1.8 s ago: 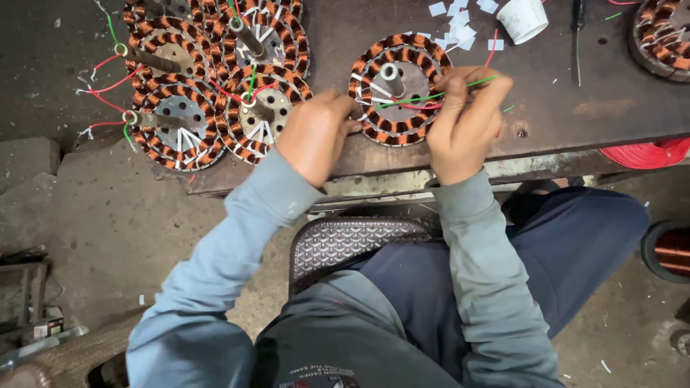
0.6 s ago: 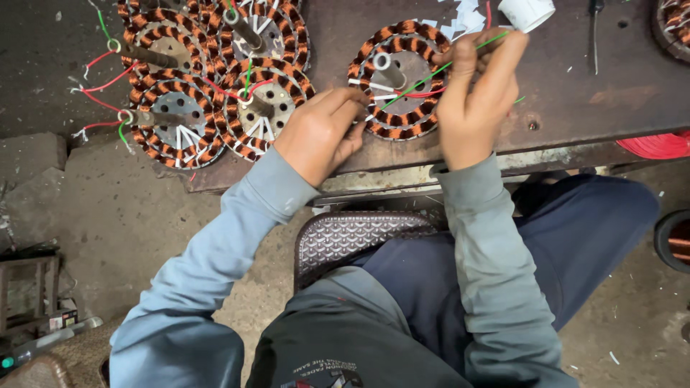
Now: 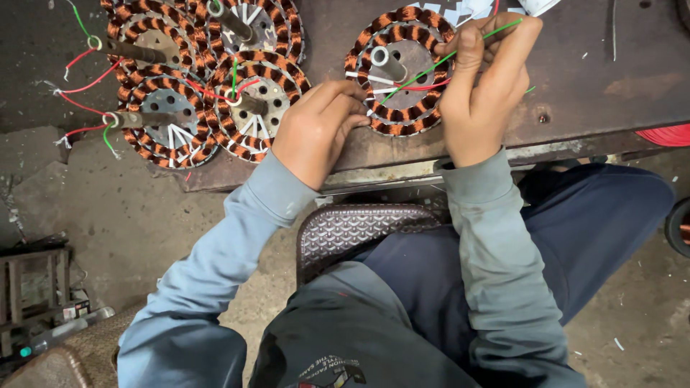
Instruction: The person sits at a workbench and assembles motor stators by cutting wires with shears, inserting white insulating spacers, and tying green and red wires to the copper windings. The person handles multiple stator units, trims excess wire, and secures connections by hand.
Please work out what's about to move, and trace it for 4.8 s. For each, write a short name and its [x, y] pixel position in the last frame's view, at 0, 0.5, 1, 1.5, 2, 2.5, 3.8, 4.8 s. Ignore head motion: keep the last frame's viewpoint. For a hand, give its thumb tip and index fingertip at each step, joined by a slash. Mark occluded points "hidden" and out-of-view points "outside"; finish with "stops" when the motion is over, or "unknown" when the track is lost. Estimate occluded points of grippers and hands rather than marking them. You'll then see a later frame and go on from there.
copper-wound stator with shaft: [401, 72] [401, 72] [402, 77] [402, 72] [400, 71] [413, 78] [391, 65] [382, 77]
green lead wire: [447, 57] [442, 62] [437, 66] [436, 62] [433, 62] [456, 54] [434, 48] [403, 43]
left hand: [366, 121]/[358, 108] [343, 124]/[354, 104] [350, 129]/[358, 112] [366, 114]/[356, 111] [361, 115]/[346, 106] [355, 129]/[369, 111] [349, 134]/[352, 115] [350, 120]/[362, 109]
right hand: [471, 28]/[482, 37] [462, 33]/[474, 46] [455, 37]/[469, 50] [457, 34]/[468, 47] [450, 35]/[464, 45] [489, 17]/[495, 28] [439, 15]/[463, 16] [663, 19]/[672, 8]

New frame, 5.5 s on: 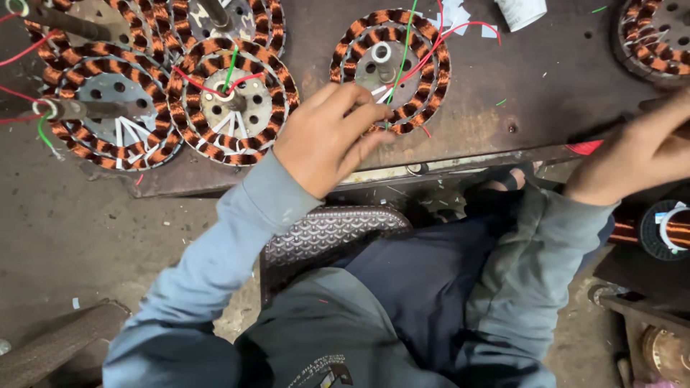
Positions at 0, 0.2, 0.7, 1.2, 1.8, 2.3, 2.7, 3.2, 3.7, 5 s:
black-handled screwdriver: [547, 45] [539, 50] [519, 64] [415, 147] [411, 138] [409, 135] [406, 139] [405, 144] [403, 137] [527, 66]
left hand: [383, 140]/[381, 114] [377, 142]/[376, 122] [379, 139]/[375, 122] [379, 142]/[380, 102] [368, 141]/[374, 104] [363, 140]/[372, 102] [363, 140]/[372, 101] [363, 137]/[375, 101] [364, 140]/[381, 102] [382, 135]/[378, 120]
right hand: outside/[669, 68] [659, 94]/[645, 72] [528, 75]/[531, 74] [434, 174]/[413, 138] [425, 167]/[403, 133] [412, 174]/[396, 129] [397, 175]/[389, 130] [395, 164]/[395, 141] [393, 177]/[395, 128] [474, 71]/[477, 58]

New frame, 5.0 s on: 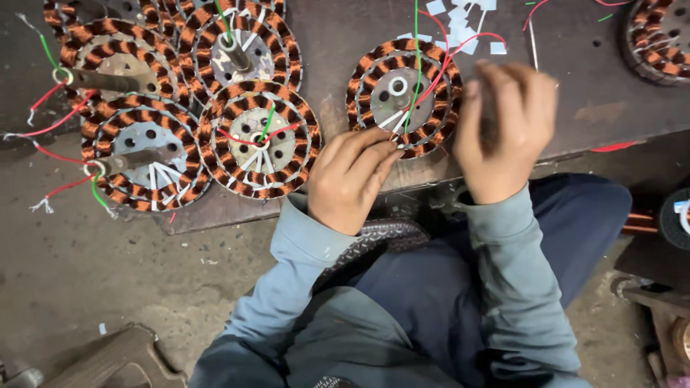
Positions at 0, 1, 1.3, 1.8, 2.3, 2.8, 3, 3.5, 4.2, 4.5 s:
copper-wound stator with shaft: [404, 98] [419, 102] [427, 107] [425, 109] [422, 106] stops
left hand: [394, 159]/[389, 146] [389, 155]/[382, 146] [394, 154]/[391, 145] [387, 157]/[386, 146] [391, 157]/[387, 149] [394, 149]/[383, 146] [388, 149]/[381, 141] [394, 140]/[388, 134] [411, 127]/[399, 118] [398, 107]/[388, 100]
right hand: [478, 94]/[480, 81] [447, 127]/[452, 130] [453, 131]/[458, 132] [463, 125]/[474, 117] [457, 116]/[463, 120] [455, 117]/[465, 122] [455, 119]/[462, 122] [458, 119]/[470, 114] [450, 114]/[477, 90] [452, 111]/[483, 84]

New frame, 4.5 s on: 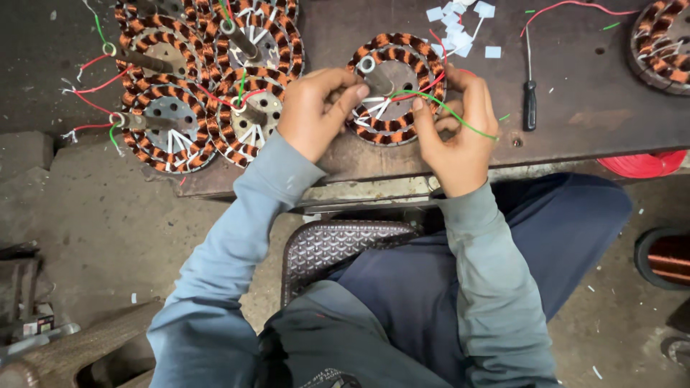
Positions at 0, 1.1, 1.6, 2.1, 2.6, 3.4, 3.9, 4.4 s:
green lead wire: [444, 107] [444, 107] [389, 139] [352, 163] [403, 95] [392, 114] [389, 112] [377, 114]
left hand: [368, 92]/[362, 87] [370, 108]/[368, 96] [375, 117]/[371, 92] [380, 125]/[373, 93] [398, 137]/[402, 118] [381, 143]/[389, 137] stops
right hand: [420, 97]/[447, 71] [418, 109]/[443, 78] [410, 126]/[413, 116] [390, 137]/[384, 122] [430, 116]/[439, 109] [433, 146]/[436, 144] [430, 141]/[435, 139] [415, 146]/[420, 137]

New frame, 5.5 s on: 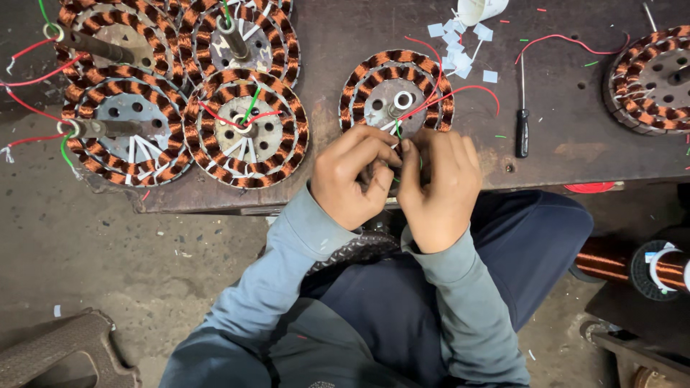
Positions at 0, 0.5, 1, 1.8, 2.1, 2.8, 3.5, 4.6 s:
green lead wire: [400, 134] [419, 155] [418, 157] [417, 156] [416, 161] [391, 154] [402, 157] [403, 137]
left hand: [381, 161]/[390, 159] [378, 162]/[387, 159] [376, 159]/[383, 155] [373, 155]/[383, 152] [376, 147]/[382, 137] [373, 159]/[371, 143] [385, 150]/[383, 132] [383, 146]/[374, 120]
right hand: [411, 145]/[416, 142] [412, 146]/[414, 138] [404, 134]/[408, 132] [402, 135]/[411, 137] [406, 141]/[413, 141] [396, 172]/[402, 161] [408, 166]/[417, 165] [403, 151]/[416, 155]

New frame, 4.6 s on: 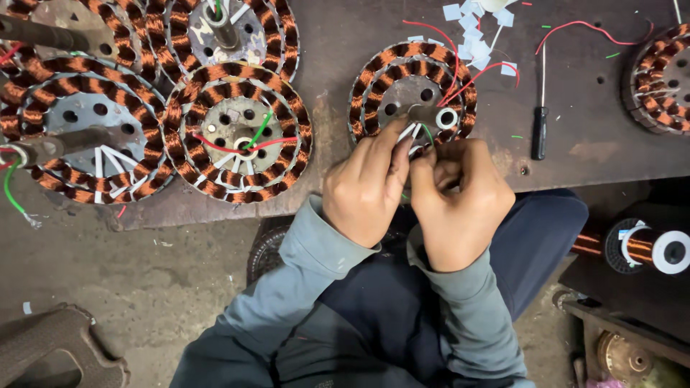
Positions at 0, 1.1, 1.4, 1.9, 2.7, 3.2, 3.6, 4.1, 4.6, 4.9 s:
copper-wound stator with shaft: [413, 101] [417, 101] [416, 100] [417, 104] [418, 102] [419, 100] [420, 98] [424, 108] [422, 106] [427, 112]
green lead wire: [428, 136] [442, 160] [441, 164] [440, 166] [437, 164] [438, 161] [438, 163] [427, 140] [423, 127] [447, 160]
left hand: [407, 147]/[400, 118] [407, 147]/[401, 116] [406, 146]/[400, 115] [409, 148]/[406, 112] [406, 146]/[405, 109] [406, 145]/[405, 109] [406, 140]/[406, 104] [407, 150]/[410, 113] stops
right hand: [427, 151]/[442, 157] [428, 148]/[442, 141] [430, 146]/[440, 141] [428, 142]/[436, 135] [426, 137]/[435, 136] [429, 145]/[437, 142] [423, 134]/[427, 132] [435, 150]/[444, 151] [428, 137]/[437, 135] [439, 149]/[449, 148]

